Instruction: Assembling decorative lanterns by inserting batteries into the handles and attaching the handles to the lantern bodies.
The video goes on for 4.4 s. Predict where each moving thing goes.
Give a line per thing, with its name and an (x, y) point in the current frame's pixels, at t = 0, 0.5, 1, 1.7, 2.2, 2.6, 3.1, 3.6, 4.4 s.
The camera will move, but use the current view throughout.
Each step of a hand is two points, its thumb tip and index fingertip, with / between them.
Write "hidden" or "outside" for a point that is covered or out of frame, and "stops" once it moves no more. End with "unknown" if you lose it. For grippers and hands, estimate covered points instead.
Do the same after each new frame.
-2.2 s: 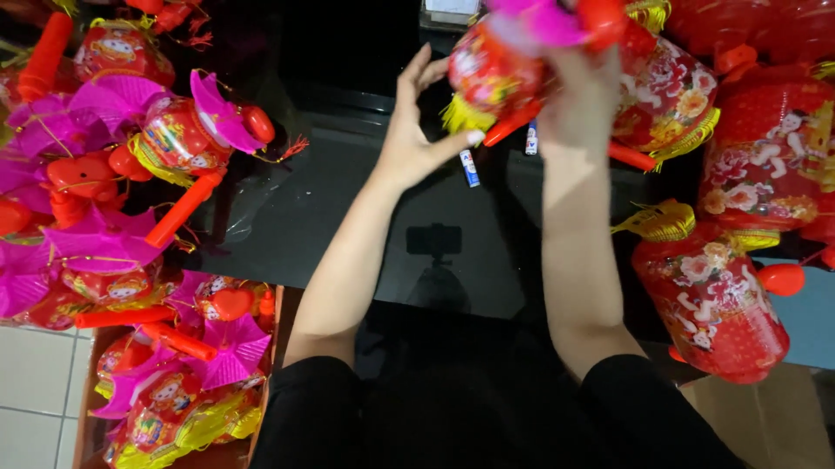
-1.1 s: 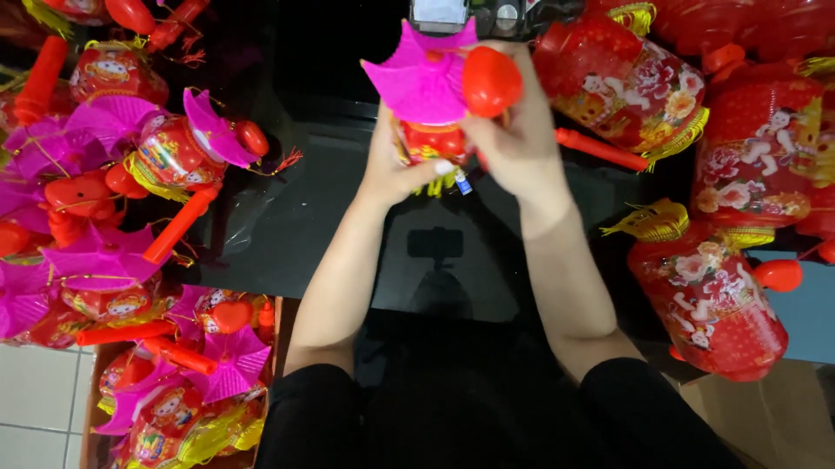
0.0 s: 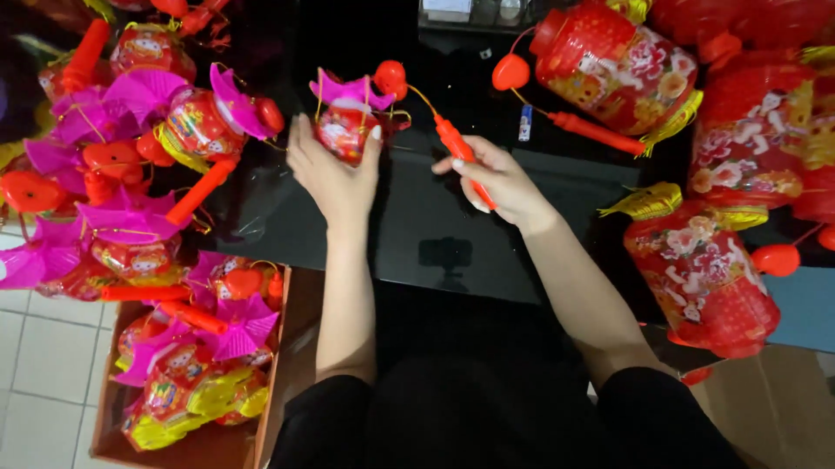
small red lantern with magenta roof and yellow tassel: (344, 128) (353, 101) stops
red plastic handle tube: (467, 164) (477, 131) (483, 135) (484, 136) (476, 129) (475, 126) (485, 124) (487, 112) (438, 111)
small red handle cap on yellow wire: (441, 124) (457, 99) (441, 102) (434, 99) (425, 94) (424, 93) (429, 96) (440, 123) (423, 110)
blue and white AA battery: (459, 156) (459, 156) (459, 156) (459, 156) (459, 156) (459, 156) (459, 156) (459, 156) (477, 153)
left hand: (378, 135)/(313, 118) (461, 105)/(473, 91) (451, 111)/(453, 98) (440, 106)/(444, 95) (432, 101)/(435, 87) (431, 99)/(434, 89) (437, 97)/(437, 94) (446, 109)/(449, 105) (449, 97)/(443, 103)
right hand: (457, 161)/(448, 142) (481, 141)/(481, 123) (481, 146)/(490, 137) (484, 153)/(498, 149) (488, 149)/(496, 135) (490, 148)/(499, 134) (496, 139)/(505, 124) (490, 136)/(507, 129) (471, 153)/(471, 140)

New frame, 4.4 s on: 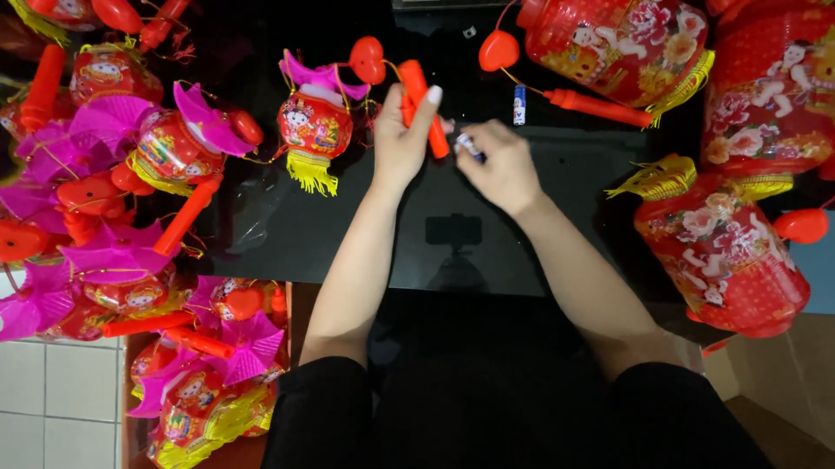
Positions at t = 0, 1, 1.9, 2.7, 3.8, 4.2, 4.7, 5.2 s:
red plastic handle tube: (424, 108) (469, 138) (471, 148) (462, 137) (471, 131) (474, 131) (478, 138) (479, 164)
small red handle cap on yellow wire: (407, 109) (440, 136) (443, 139) (442, 135) (449, 138) (454, 138) (459, 143) (456, 149)
blue and white AA battery: (471, 147) (504, 118) (512, 127) hidden hidden hidden hidden hidden
blue and white AA battery: (519, 104) (519, 104) (519, 104) (514, 102) (526, 120) (506, 139) (511, 124) (518, 146)
left hand: (434, 93)/(429, 98) (477, 145)/(468, 145) (479, 170)/(471, 148) (476, 137)/(468, 126) (476, 140)/(473, 124) (478, 141)/(475, 125) (485, 155)/(487, 121) (484, 160)/(486, 151)
right hand: (465, 147)/(464, 133) (520, 109)/(523, 92) (519, 119)/(526, 101) (519, 112)/(522, 86) (521, 124)/(518, 99) (490, 142)/(497, 133) (515, 123)/(508, 100) (507, 149)/(512, 138)

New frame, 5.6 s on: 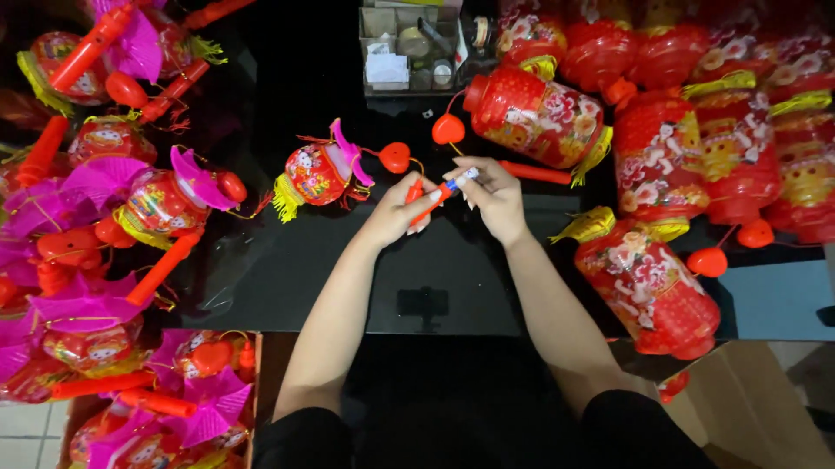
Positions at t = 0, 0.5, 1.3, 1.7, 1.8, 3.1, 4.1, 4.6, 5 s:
red plastic handle tube: (432, 202) (420, 192) (436, 184) (435, 190) (439, 189) (447, 175) (445, 178) (446, 182) (436, 171)
small red handle cap on yellow wire: (415, 190) (399, 173) (408, 160) (406, 161) (411, 153) (417, 148) stops
blue and white AA battery: (462, 180) (430, 160) (418, 168) (411, 172) (416, 172) hidden hidden hidden hidden
left hand: (438, 197)/(438, 198) (415, 167)/(417, 176) (396, 142)/(404, 151) (401, 147)/(401, 151) (413, 150)/(409, 147) (432, 157)/(427, 141) (427, 155)/(425, 141) (423, 152)/(423, 142) (428, 158)/(428, 141)
right hand: (459, 180)/(459, 163) (426, 198)/(437, 158) (429, 190)/(428, 163) (426, 196)/(426, 175) (429, 193)/(430, 173) (440, 182)/(442, 164) (440, 185)/(440, 171) (433, 189)/(443, 169) (444, 181)/(440, 167)

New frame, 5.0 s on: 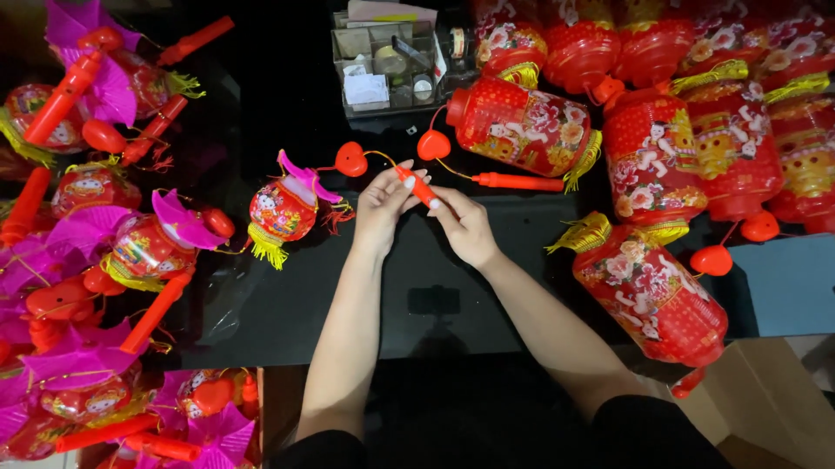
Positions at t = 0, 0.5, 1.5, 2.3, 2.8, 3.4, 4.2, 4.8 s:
small red lantern with magenta roof and yellow tassel: (283, 208) (283, 208) (283, 208) (283, 208) (283, 208) (283, 208) (321, 210) (372, 241)
red plastic handle tube: (424, 193) (429, 203) (439, 217) (435, 207) (444, 222) (442, 219) (449, 210) (453, 205)
small red handle cap on yellow wire: (402, 172) (406, 174) (405, 176) (409, 174) (412, 183) (416, 175) (425, 171) (430, 165)
left hand: (414, 181)/(413, 163) (416, 183)/(417, 164) (415, 187)/(413, 166) (419, 188)/(415, 163) (420, 201)/(420, 173) (425, 185)/(424, 165) (319, 179)/(311, 167) (384, 232)/(346, 211)
right hand: (433, 202)/(428, 188) (429, 207)/(432, 196) (438, 201)/(419, 204) (429, 209)/(431, 196) (444, 198)/(436, 224) (441, 197)/(427, 208) (446, 188)/(430, 209) (451, 183)/(435, 202)

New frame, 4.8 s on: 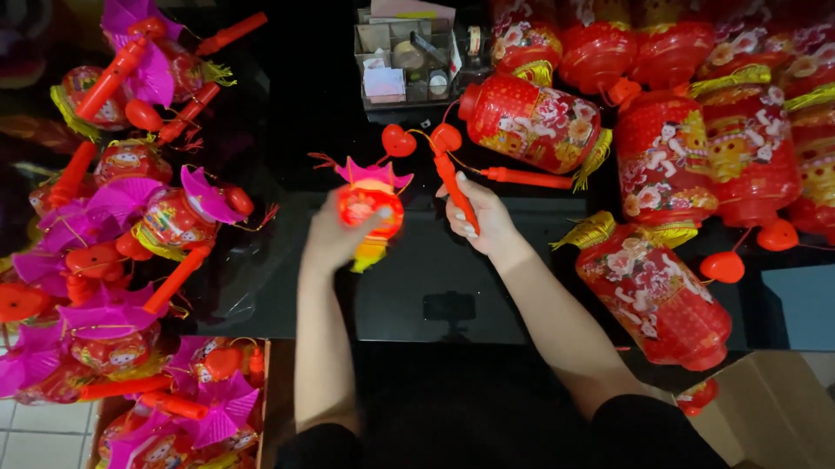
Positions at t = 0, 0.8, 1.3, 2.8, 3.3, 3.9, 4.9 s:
small red lantern with magenta roof and yellow tassel: (369, 208) (416, 179) (419, 199) (401, 199) (385, 191) (398, 207) (344, 206)
red plastic handle tube: (459, 195) (470, 185) (467, 189) (459, 195) (452, 193) (467, 210) (482, 221)
small red handle cap on yellow wire: (440, 155) (459, 139) (456, 143) (462, 250) (457, 250) hidden (459, 179)
left hand: (390, 216)/(357, 196) (421, 167)/(398, 163) (421, 212)/(426, 186) (410, 221)/(415, 206) (397, 210)/(415, 211) (424, 256)/(420, 214) (454, 233)/(445, 216)
right hand: (458, 173)/(442, 192) (477, 162)/(453, 183) (472, 164)/(456, 190) (458, 256)/(447, 225) (449, 250)/(442, 229) (457, 225)/(468, 193) (474, 201)/(461, 183)

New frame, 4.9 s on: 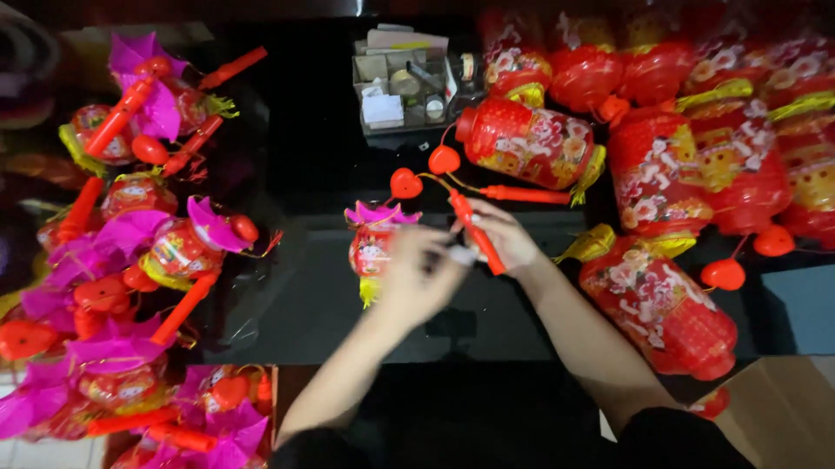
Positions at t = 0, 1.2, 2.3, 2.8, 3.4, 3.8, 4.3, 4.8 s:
red plastic handle tube: (480, 238) (454, 210) (472, 216) (470, 213) (473, 211) (468, 210) (446, 225) (442, 257)
small red handle cap on yellow wire: (455, 198) (419, 190) (422, 197) (417, 195) (419, 194) (415, 194) (408, 190) (431, 207)
blue and white AA battery: hidden hidden hidden hidden hidden hidden (415, 192) (428, 227)
left hand: (454, 252)/(444, 236) (427, 195)/(427, 183) (430, 199)/(431, 192) (425, 196)/(426, 190) (427, 196)/(428, 189) (422, 195)/(424, 189) (401, 181)/(415, 183) (422, 196)/(439, 197)
right hand: (472, 219)/(458, 202) (472, 221)/(468, 226) (482, 220)/(492, 222) (480, 218)/(488, 227) (488, 215)/(495, 225) (481, 217)/(487, 228) (466, 238)/(462, 234) (445, 270)/(447, 250)

